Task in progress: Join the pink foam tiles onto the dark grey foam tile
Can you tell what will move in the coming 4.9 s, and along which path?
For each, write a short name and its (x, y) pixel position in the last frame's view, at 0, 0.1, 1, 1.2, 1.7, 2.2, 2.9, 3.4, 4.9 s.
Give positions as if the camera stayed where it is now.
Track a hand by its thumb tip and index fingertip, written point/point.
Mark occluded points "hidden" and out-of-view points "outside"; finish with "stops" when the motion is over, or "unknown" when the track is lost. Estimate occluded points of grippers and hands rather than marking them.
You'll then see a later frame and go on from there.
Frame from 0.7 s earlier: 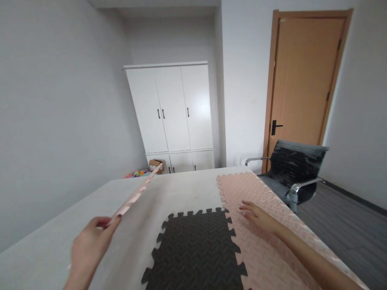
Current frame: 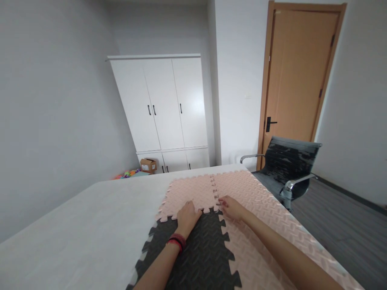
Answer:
left hand: (197, 209)/(193, 207) (198, 209)/(193, 208) (193, 220)/(190, 211) (187, 222)/(181, 213) (174, 226)/(173, 216) (175, 235)/(175, 219) (198, 224)/(201, 217) (195, 222)/(199, 216) (193, 225)/(196, 212)
right hand: (224, 207)/(218, 201) (222, 208)/(217, 203) (218, 211)/(217, 207) (218, 210)/(218, 211) (217, 213)/(214, 210) (212, 222)/(210, 212) (206, 229)/(203, 213) (214, 207)/(216, 205) (206, 185)/(208, 181)

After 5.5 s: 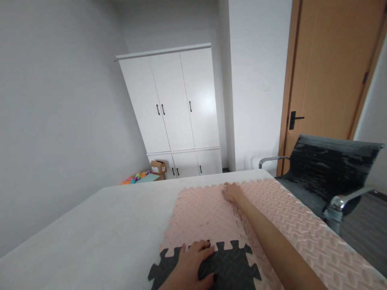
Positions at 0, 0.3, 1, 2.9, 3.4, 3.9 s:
joined pair of pink foam tiles: (292, 233) (292, 233) (295, 239) (291, 238) (301, 246) (301, 246)
dark grey foam tile: (207, 280) (207, 280) (201, 285) (201, 286) outside outside
left hand: (213, 281)/(214, 250) (203, 281)/(209, 249) (173, 238)/(171, 224) (181, 222)/(176, 218) (235, 252)/(234, 232) (262, 253)/(253, 244)
right hand: (222, 191)/(225, 187) (242, 192)/(240, 186) (325, 225)/(314, 215) (316, 220)/(308, 215) outside unknown

